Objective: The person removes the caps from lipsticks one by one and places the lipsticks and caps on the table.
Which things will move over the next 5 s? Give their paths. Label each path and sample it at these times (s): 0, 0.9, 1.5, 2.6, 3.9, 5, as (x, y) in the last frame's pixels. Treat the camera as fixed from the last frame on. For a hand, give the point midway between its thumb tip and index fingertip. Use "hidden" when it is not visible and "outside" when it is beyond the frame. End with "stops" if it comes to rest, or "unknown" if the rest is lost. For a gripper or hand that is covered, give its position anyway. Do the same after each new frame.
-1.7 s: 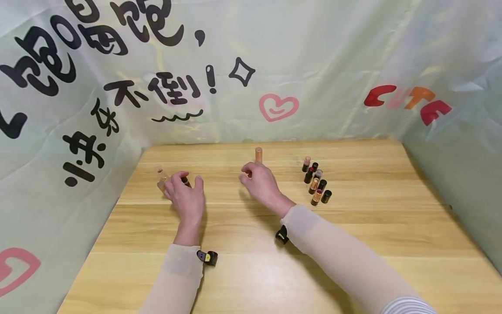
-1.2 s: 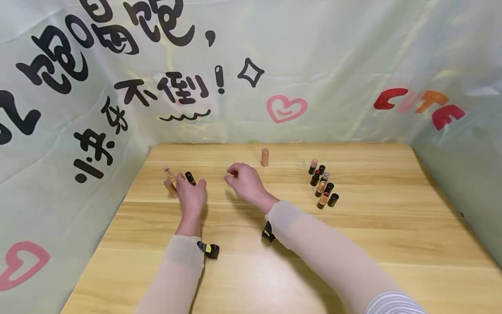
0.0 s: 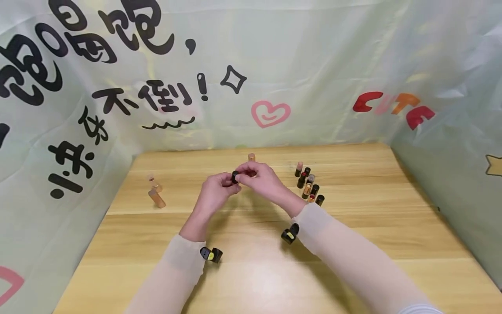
pink lipstick with black base: hidden (265, 200) (267, 208) (271, 217) (274, 205) (308, 217)
black lipstick cap: (235, 177) (266, 191) (271, 195) (278, 201) (299, 182) (324, 217)
left hand: (244, 184) (272, 205) (277, 209) (283, 213) (285, 206) (317, 222)
right hand: (240, 175) (267, 192) (269, 198) (276, 203) (299, 183) (329, 216)

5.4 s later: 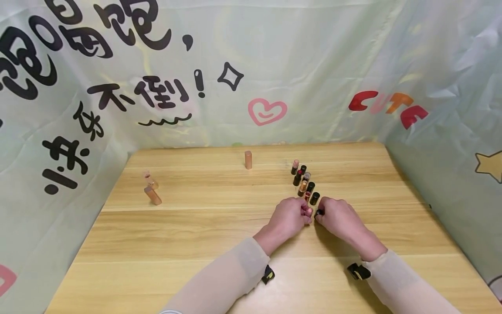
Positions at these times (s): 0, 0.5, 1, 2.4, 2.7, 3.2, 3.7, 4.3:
black lipstick cap: (319, 214) (321, 214) (304, 203) stops
left hand: (315, 219) (309, 216) (310, 216) (241, 165) (243, 162) (245, 165) (248, 166) (255, 170)
right hand: (324, 216) (321, 217) (329, 213) (258, 156) (254, 148) (252, 153) (252, 156) (251, 160)

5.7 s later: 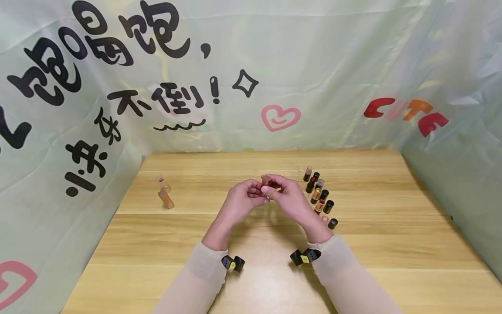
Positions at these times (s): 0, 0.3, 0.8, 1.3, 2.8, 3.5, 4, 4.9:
round rose-gold lipstick: (264, 194) (265, 195) (262, 195) (260, 194) (247, 178) stops
left hand: (271, 196) (272, 196) (270, 196) (267, 198) (255, 179) (254, 181) (248, 180) (229, 191)

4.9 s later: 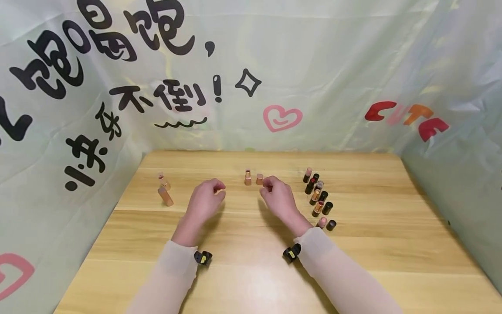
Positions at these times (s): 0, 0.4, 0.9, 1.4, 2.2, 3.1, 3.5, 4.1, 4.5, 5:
square peach lipstick: (168, 201) (168, 201) hidden hidden (227, 199) (256, 196) (253, 197) (249, 197) (247, 197) (245, 187)
square peach lipstick cap: (163, 193) (163, 193) (164, 192) (165, 191) (224, 190) (255, 184) (257, 189) (256, 189) (265, 179) (265, 182)
left hand: (229, 190) (206, 189) (170, 185) (171, 195) (230, 196) (261, 197) (263, 202) (259, 201) (254, 201) (250, 189)
right hand: (266, 185) (253, 187) (226, 187) (222, 191) (234, 187) (256, 186) (257, 194) (256, 193) (265, 182) (267, 183)

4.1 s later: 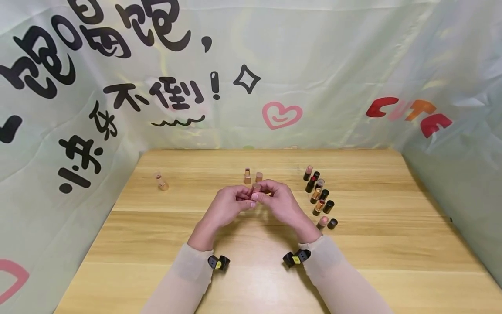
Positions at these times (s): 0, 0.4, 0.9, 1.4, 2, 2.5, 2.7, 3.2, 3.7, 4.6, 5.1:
square peach lipstick: (249, 197) (247, 198) (245, 187) stops
square peach lipstick cap: (256, 189) (266, 179) (265, 182) (261, 187) stops
left hand: (259, 201) (254, 201) (250, 189) (253, 190) (253, 189) (253, 188) (253, 189) (253, 189) (248, 190) (186, 186) (159, 183)
right hand: (256, 192) (265, 182) (267, 182) (263, 188) (263, 189) (263, 190) (263, 190) (264, 190) (265, 186) (222, 197) (217, 200)

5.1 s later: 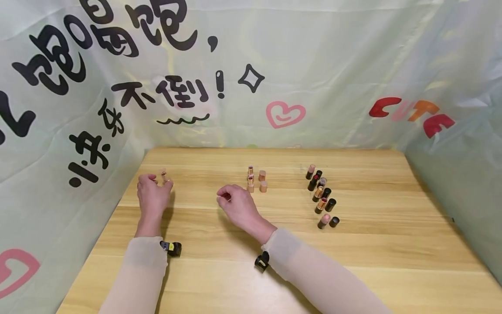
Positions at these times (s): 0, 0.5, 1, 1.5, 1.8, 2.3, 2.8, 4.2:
gold lipstick with red tip: (166, 178) (164, 179) (167, 178) (195, 173) (226, 186) (257, 195) (261, 200) (259, 204)
clear lipstick cap: (164, 174) (162, 175) (165, 175) (193, 170) (225, 184) (256, 192) (262, 195) (265, 194)
left hand: (164, 179) (170, 177) (172, 178) (201, 174) (230, 188) (261, 201) (267, 207) (263, 208)
right hand: (221, 197) (208, 192) (209, 193) (217, 189) (233, 188) (257, 196) (263, 197) (268, 191)

